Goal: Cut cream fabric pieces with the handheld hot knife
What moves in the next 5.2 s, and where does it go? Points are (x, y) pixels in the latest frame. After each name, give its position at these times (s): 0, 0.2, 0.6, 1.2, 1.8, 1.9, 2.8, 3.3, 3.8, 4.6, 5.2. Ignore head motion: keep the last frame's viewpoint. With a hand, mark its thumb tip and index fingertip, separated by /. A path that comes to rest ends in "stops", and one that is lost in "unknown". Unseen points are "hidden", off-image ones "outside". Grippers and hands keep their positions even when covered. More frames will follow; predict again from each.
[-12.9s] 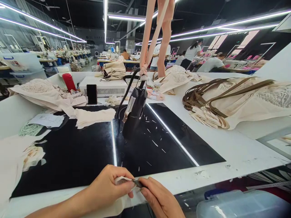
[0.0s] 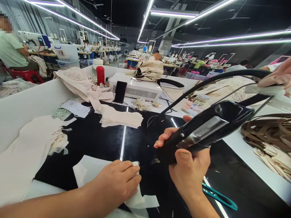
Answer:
black handheld hot knife: (202, 133) (186, 128) (184, 129) (181, 130) (182, 130) (182, 130) (176, 130) (174, 132) (198, 142) (224, 171) (242, 180)
cream fabric piece: (102, 176) (101, 174) (100, 174) (98, 175) (98, 173) (98, 173) (96, 174) (96, 174) (103, 171) (96, 162) (96, 161)
left hand: (139, 181)/(139, 178) (139, 181)/(139, 177) (139, 182)/(140, 177) (135, 183)/(138, 177) (133, 180)/(137, 175) (133, 180)/(137, 176) (133, 180)/(136, 175) (135, 179)/(137, 175) (122, 162)/(128, 161) (137, 187)/(138, 187) (136, 188)/(138, 185)
right hand: (174, 142)/(179, 126) (168, 135)/(169, 122) (167, 138)/(166, 123) (163, 140)/(163, 124) (164, 139)/(164, 124) (164, 140)/(163, 124) (158, 137)/(160, 124) (155, 140)/(156, 125) (167, 150)/(168, 132) (186, 178)/(182, 152) (200, 189)/(193, 158)

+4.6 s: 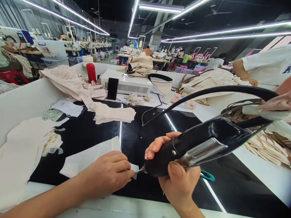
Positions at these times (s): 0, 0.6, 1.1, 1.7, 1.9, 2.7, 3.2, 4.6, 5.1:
black handheld hot knife: (198, 147) (210, 152) (205, 150) (201, 148) (200, 147) (193, 118) (193, 118) (206, 154) (208, 155)
left hand: (133, 175)/(134, 174) (132, 176)/(134, 173) (131, 166)/(131, 169) (133, 166)/(131, 167) (133, 164)/(132, 166) (137, 169)/(137, 171) (138, 172)/(138, 172) (138, 179)/(138, 176) (136, 177)/(137, 173)
right hand: (169, 158)/(168, 137) (180, 164)/(176, 141) (179, 161)/(176, 146) (173, 156)/(173, 145) (172, 154)/(171, 144) (151, 184)/(141, 170) (163, 186)/(163, 191) (172, 150)/(194, 132) (172, 149)/(194, 132)

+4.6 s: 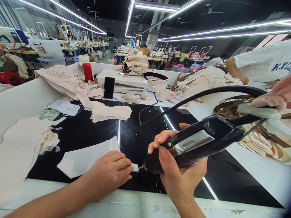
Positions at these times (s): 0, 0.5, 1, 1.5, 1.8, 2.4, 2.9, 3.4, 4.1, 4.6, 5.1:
black handheld hot knife: (191, 144) (193, 145) (191, 143) (190, 143) (193, 140) (188, 142) (189, 141) (189, 142) (187, 145) (187, 146) (194, 149)
cream fabric piece: (90, 157) (90, 156) (90, 155) (89, 156) (89, 157) (89, 157) (89, 157) (90, 157) (90, 155) (92, 155) (97, 164)
left hand: (134, 173)/(134, 170) (132, 171)/(133, 167) (132, 170)/(133, 168) (131, 172)/(133, 169) (129, 172)/(131, 169) (132, 175)/(134, 171) (132, 177)/(134, 174) (134, 176)/(136, 173) (132, 174)/(135, 171) (122, 161)/(126, 159) (116, 167)/(119, 165)
right hand: (160, 142)/(181, 125) (161, 141)/(181, 125) (160, 141)/(179, 126) (162, 142)/(180, 125) (162, 139)/(182, 123) (155, 140)/(173, 135) (157, 139)/(174, 134) (156, 140)/(174, 134) (155, 142)/(177, 129) (155, 143)/(175, 137) (160, 148)/(179, 135)

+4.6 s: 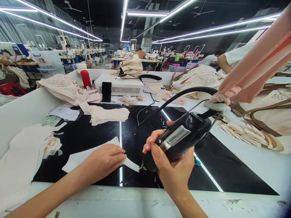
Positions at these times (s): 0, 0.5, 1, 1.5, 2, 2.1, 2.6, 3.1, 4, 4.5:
black handheld hot knife: (176, 139) (182, 142) (182, 142) (181, 141) (180, 140) (178, 139) (175, 144) (178, 147) (176, 145) (188, 142)
cream fabric piece: (93, 157) (98, 165) (98, 162) (97, 162) stops
left hand: (122, 161)/(126, 159) (117, 166)/(119, 165) (125, 177)/(128, 177) (130, 173)/(131, 174) (129, 170)/(129, 175) (128, 170)/(128, 175) (129, 170)/(130, 174) (127, 169)/(129, 174) (128, 170)/(131, 170) (128, 171)/(131, 171)
right hand: (148, 139)/(165, 133) (153, 143)/(168, 131) (152, 142)/(171, 132) (150, 142)/(168, 132) (151, 141)/(166, 133) (152, 140)/(166, 133) (143, 146)/(164, 134) (143, 148)/(165, 131) (144, 145)/(164, 136) (153, 141)/(175, 125)

